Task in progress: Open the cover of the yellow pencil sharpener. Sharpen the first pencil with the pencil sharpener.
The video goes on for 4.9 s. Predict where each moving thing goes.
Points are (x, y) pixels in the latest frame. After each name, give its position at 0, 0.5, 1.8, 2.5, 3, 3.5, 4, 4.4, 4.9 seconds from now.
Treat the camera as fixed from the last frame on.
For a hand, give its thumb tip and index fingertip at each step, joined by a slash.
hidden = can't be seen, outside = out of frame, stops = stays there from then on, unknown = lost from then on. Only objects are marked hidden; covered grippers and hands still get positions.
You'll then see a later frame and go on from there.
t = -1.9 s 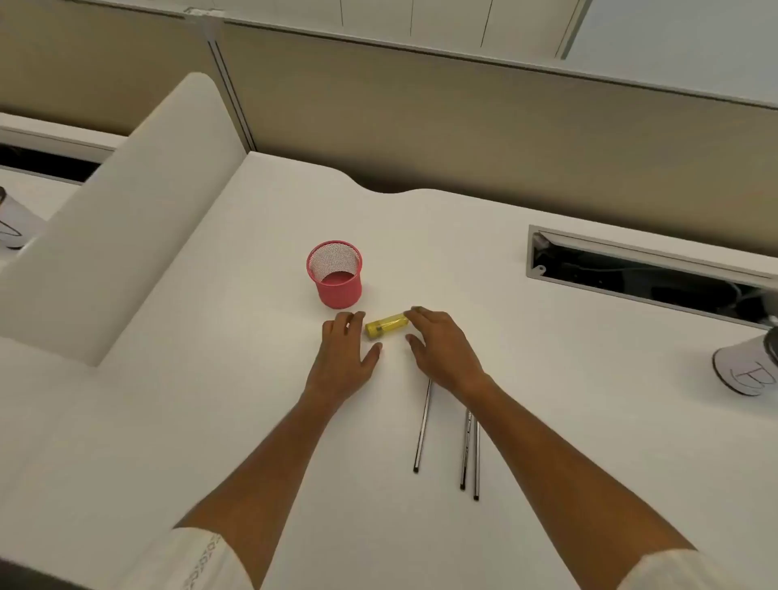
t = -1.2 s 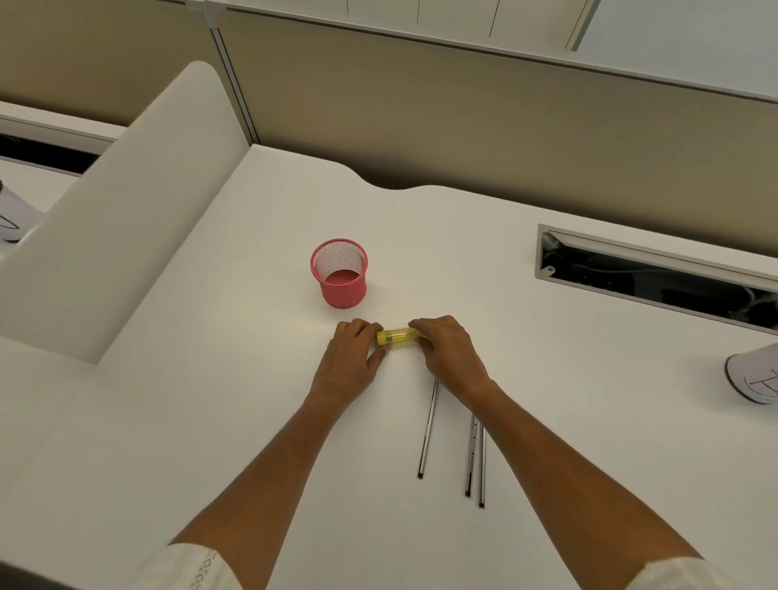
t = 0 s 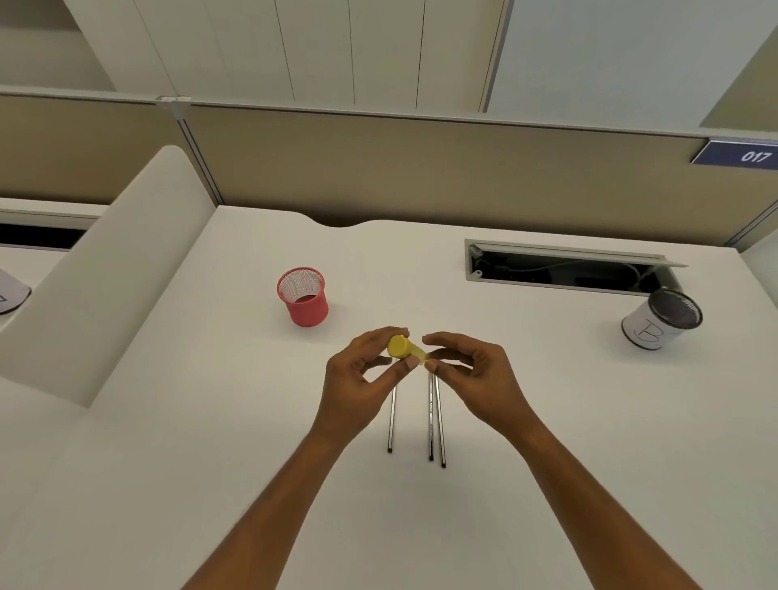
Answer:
yellow pencil sharpener: (407, 349) (413, 356) (408, 379) (410, 368) (405, 369) (396, 375) (347, 353) (337, 355) (348, 359)
left hand: (410, 359)/(404, 333) (404, 368)/(399, 335) (399, 388)/(392, 359) (402, 380)/(389, 345) (412, 379)/(414, 365) (397, 375)/(403, 369) (349, 352)/(351, 349) (339, 354)/(340, 350) (349, 357)/(351, 355)
right hand: (430, 362)/(426, 341) (405, 369)/(412, 334) (420, 363)/(409, 354) (408, 382)/(413, 359) (425, 382)/(422, 358) (413, 388)/(412, 363) (444, 376)/(443, 370) (426, 403)/(429, 402) (442, 405)/(442, 413)

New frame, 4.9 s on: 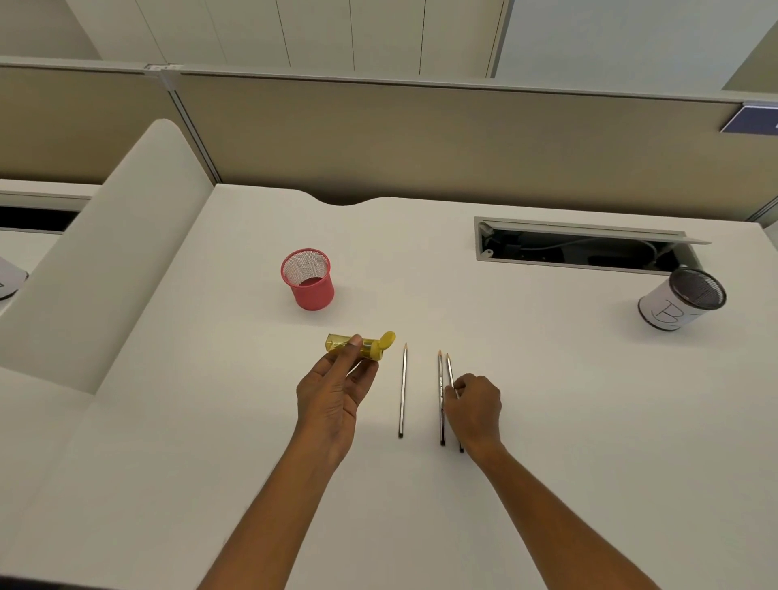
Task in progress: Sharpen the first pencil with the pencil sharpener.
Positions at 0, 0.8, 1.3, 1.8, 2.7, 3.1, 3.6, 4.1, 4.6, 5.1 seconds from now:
yellow pencil sharpener: (357, 347) (367, 337) (376, 337) (376, 342) (388, 358) (382, 354) (387, 360) (376, 353) (374, 357) (377, 361)
black and silver pencil: (455, 401) (484, 360) (485, 373) (478, 379) (473, 376) (465, 381) (474, 405) (462, 384) (459, 391) (459, 396)
left hand: (359, 344)/(361, 342) (368, 335)/(372, 331) (380, 334)/(386, 333) (380, 339)/(384, 335) (388, 357)/(396, 352) (380, 348)/(390, 347) (382, 354)/(395, 351) (375, 346)/(387, 346) (371, 351)/(385, 350) (374, 357)/(390, 356)
right hand: (454, 390)/(453, 398) (472, 354)/(471, 359) (468, 366)/(463, 366) (461, 370)/(453, 370) (453, 365)/(476, 368) (480, 384)/(467, 365) (450, 386)/(453, 412) (459, 384)/(470, 385) (459, 396)/(461, 393) (454, 388)/(459, 395)

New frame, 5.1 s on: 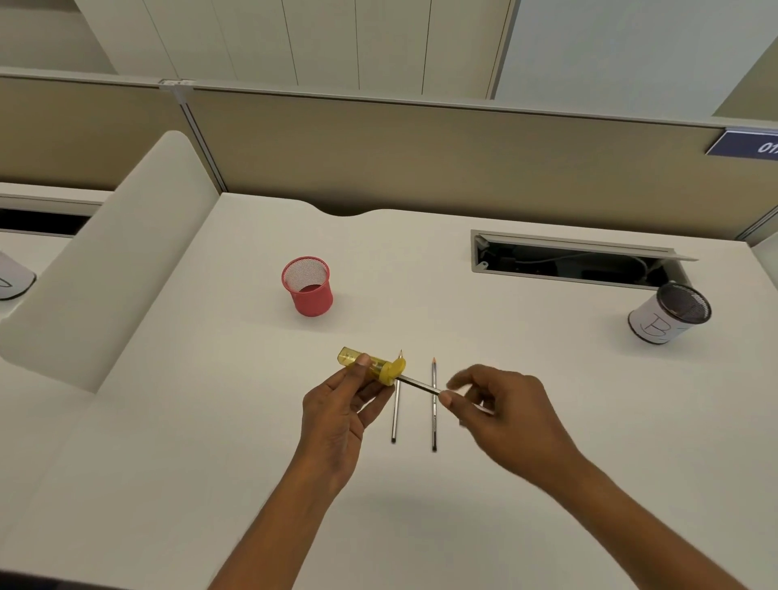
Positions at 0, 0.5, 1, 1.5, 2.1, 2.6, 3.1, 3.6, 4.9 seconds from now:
left hand: (368, 359)/(383, 359) (364, 355)/(381, 357) (369, 341)/(385, 347) (361, 362)/(376, 364) stops
right hand: (443, 391)/(447, 397) (438, 387)/(441, 419) (451, 395)/(460, 394) (438, 401)/(444, 392) (426, 402)/(432, 399) (450, 402)/(464, 415) (442, 401)/(456, 399) (435, 405)/(443, 399) (432, 403)/(451, 432)

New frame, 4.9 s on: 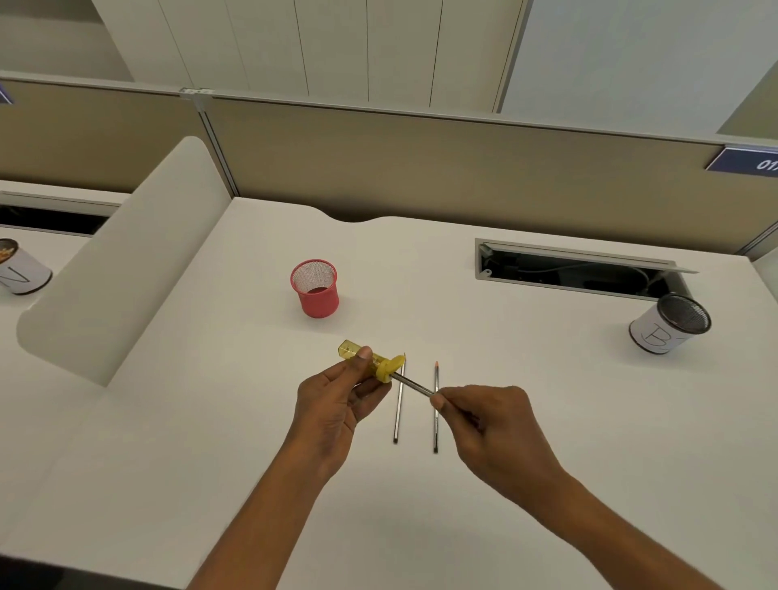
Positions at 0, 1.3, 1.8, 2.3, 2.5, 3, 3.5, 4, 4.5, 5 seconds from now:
right hand: (436, 398)/(454, 427) (449, 376)/(445, 403) (434, 383)/(446, 412) (439, 398)/(445, 381) (436, 389)/(455, 417) (427, 401)/(437, 401) (436, 390)/(435, 420) (448, 404)/(450, 391) (437, 393)/(434, 421) (453, 395)/(455, 380)

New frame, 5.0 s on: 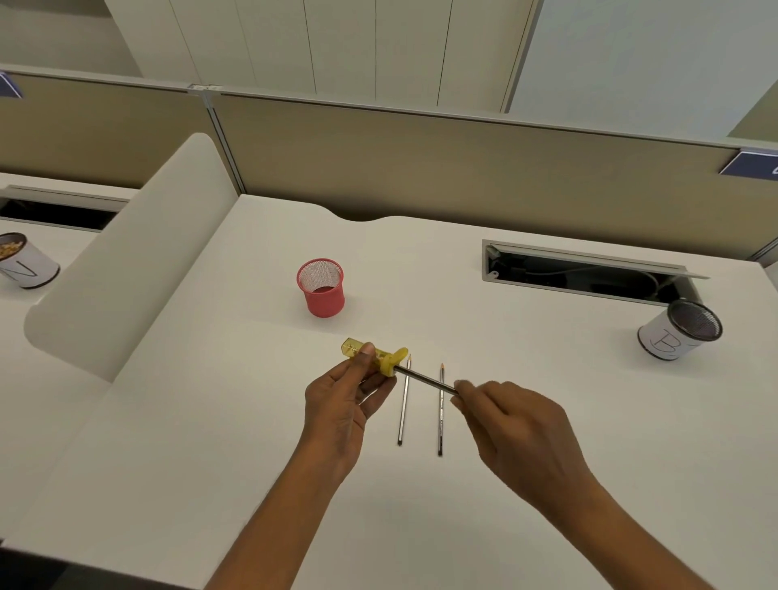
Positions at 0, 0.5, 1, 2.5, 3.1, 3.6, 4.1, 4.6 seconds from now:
yellow pencil sharpener: (372, 356) (380, 357) (383, 359) (384, 366) (385, 368) (384, 364) (389, 362) (384, 368)
black and silver pencil: (441, 386) (446, 396) (447, 402) (446, 411) stops
left hand: (373, 350)/(384, 352) (379, 352)/(393, 355) (383, 351)/(394, 356) (384, 362)/(397, 363) (383, 361)/(395, 364) (384, 360)/(395, 361) (387, 355)/(402, 359) (385, 363)/(397, 365)
right hand: (461, 400)/(463, 384) (459, 395)/(459, 428) (456, 410)/(463, 398) (440, 417)/(447, 414) (446, 403)/(443, 425) (448, 410)/(466, 422) (444, 401)/(438, 433) (443, 419)/(454, 428)

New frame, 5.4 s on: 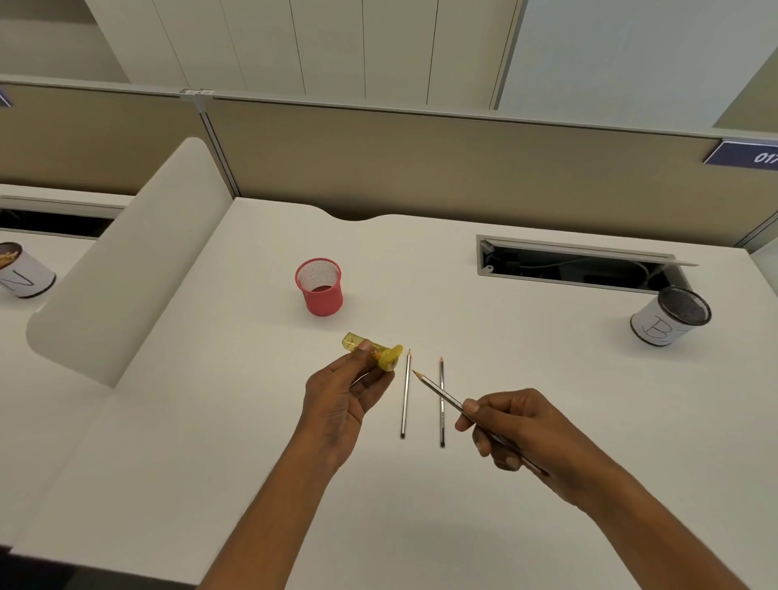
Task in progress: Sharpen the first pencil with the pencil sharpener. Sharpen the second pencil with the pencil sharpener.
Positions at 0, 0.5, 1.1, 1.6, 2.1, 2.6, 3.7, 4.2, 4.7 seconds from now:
yellow pencil sharpener: (371, 350) (369, 349) (375, 354) (374, 362) (371, 367) (373, 368) (383, 361) (382, 355) (381, 349)
black and silver pencil: (478, 421) (491, 394) (455, 367) (427, 392) (417, 386) (421, 395) stops
black and silver pencil: (442, 403) (442, 403) (442, 403) (442, 403) (442, 403) (439, 380) (470, 402) (503, 367) (483, 382)
left hand: (369, 348)/(386, 350) (365, 347)/(379, 345) (372, 353)/(384, 350) (371, 360)/(384, 357) (368, 366)/(379, 361) (370, 365)/(381, 363) (383, 358)/(393, 357) (380, 353)/(391, 350) (381, 345)/(393, 346)
right hand: (464, 403)/(457, 432) (483, 392)/(471, 399) (451, 369)/(447, 368) (429, 399)/(430, 413) (418, 392)/(418, 394) (429, 384)/(432, 378) (480, 411)/(475, 412) (507, 380)/(498, 380) (510, 402)/(497, 386)

